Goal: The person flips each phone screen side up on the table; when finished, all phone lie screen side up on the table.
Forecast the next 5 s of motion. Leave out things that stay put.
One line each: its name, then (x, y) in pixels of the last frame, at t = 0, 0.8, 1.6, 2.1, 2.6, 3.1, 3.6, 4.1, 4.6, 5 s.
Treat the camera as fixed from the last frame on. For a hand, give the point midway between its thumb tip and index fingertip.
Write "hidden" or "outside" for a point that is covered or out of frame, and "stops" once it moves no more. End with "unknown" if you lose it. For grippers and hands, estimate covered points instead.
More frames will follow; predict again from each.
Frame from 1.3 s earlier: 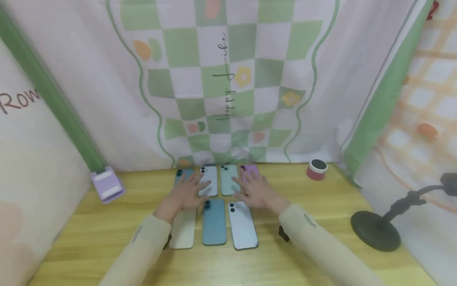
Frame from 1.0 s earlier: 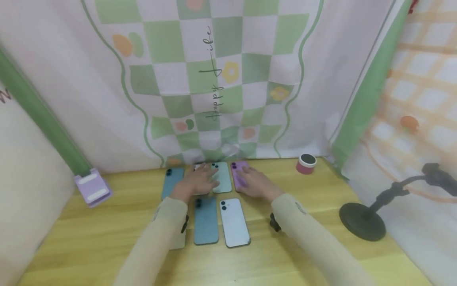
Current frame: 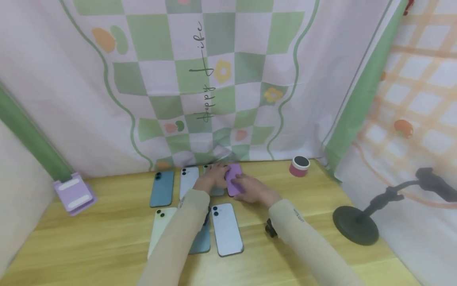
purple phone: (235, 180) (235, 180) (238, 180) (237, 182) (239, 186) (244, 185) (246, 180) (242, 179) (239, 176) (239, 176)
left hand: (238, 175) (241, 169) (237, 167) (238, 168) (244, 167) (251, 166) (254, 179) (251, 180) (231, 175) (219, 178)
right hand: (242, 188) (242, 187) (245, 186) (250, 180) (250, 178) (257, 180) (265, 184) (260, 181) (241, 180) (224, 191)

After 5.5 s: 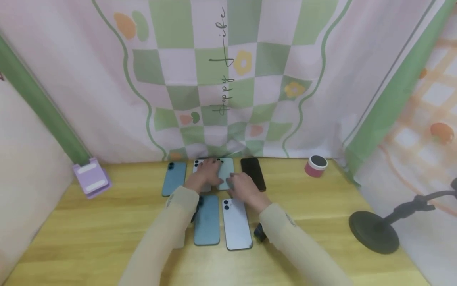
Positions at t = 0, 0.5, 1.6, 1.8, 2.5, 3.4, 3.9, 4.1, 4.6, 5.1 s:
left hand: (232, 171) (233, 170) (227, 160) (227, 161) (226, 161) (238, 158) (233, 162) (231, 166) (234, 173) (236, 173)
right hand: (237, 186) (240, 191) (239, 185) (239, 185) (239, 173) (242, 174) (245, 177) (246, 179) (244, 175) (241, 175)

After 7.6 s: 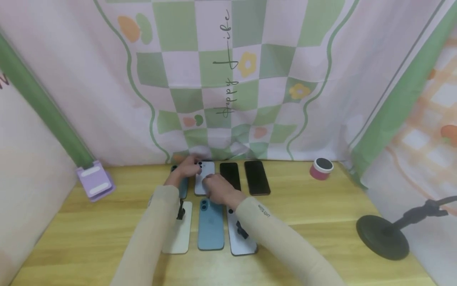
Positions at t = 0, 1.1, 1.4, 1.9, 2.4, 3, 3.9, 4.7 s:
left hand: (210, 163) (207, 166) (206, 161) (210, 160) (218, 163) (216, 162) (212, 176) (212, 178)
right hand: (216, 191) (213, 186) (217, 178) (220, 177) (219, 175) (222, 179) (223, 178) (219, 180)

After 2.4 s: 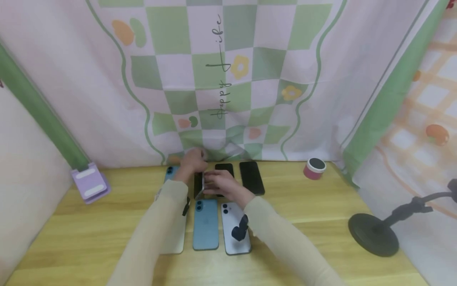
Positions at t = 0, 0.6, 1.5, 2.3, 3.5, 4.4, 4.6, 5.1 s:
blue phone: (171, 174) (171, 174) (171, 174) (171, 174) (171, 174) (154, 182) stops
left hand: (212, 164) (211, 163) (207, 177) (207, 179) (181, 172) (181, 172) (180, 172) (176, 166)
right hand: (214, 176) (217, 180) (218, 178) (214, 180) (186, 191) stops

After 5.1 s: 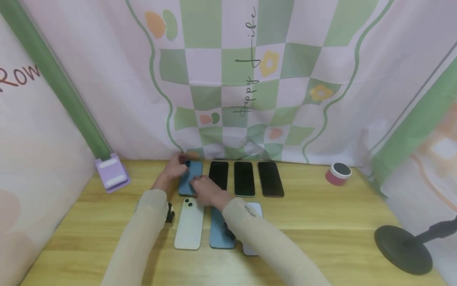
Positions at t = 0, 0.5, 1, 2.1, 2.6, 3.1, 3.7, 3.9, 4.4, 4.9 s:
left hand: (195, 162) (194, 164) (192, 163) (208, 162) (211, 163) (204, 161) (201, 172) (201, 171) (200, 172) (214, 169)
right hand: (203, 190) (203, 191) (205, 183) (212, 174) (209, 179) (215, 178) (208, 177) (207, 176) (204, 177) (220, 183)

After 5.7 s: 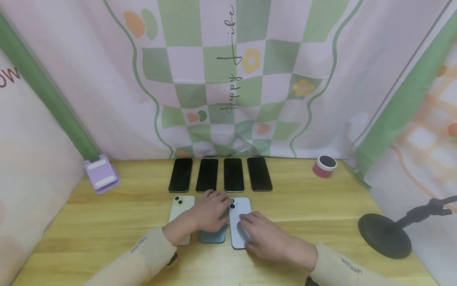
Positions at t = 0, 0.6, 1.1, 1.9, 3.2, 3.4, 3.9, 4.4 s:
left hand: (240, 209) (245, 211) (247, 209) (244, 197) (245, 202) (243, 199) (249, 196) (262, 198)
right hand: (251, 234) (252, 238) (251, 238) (251, 237) (251, 232) (254, 224) (263, 217) (265, 223)

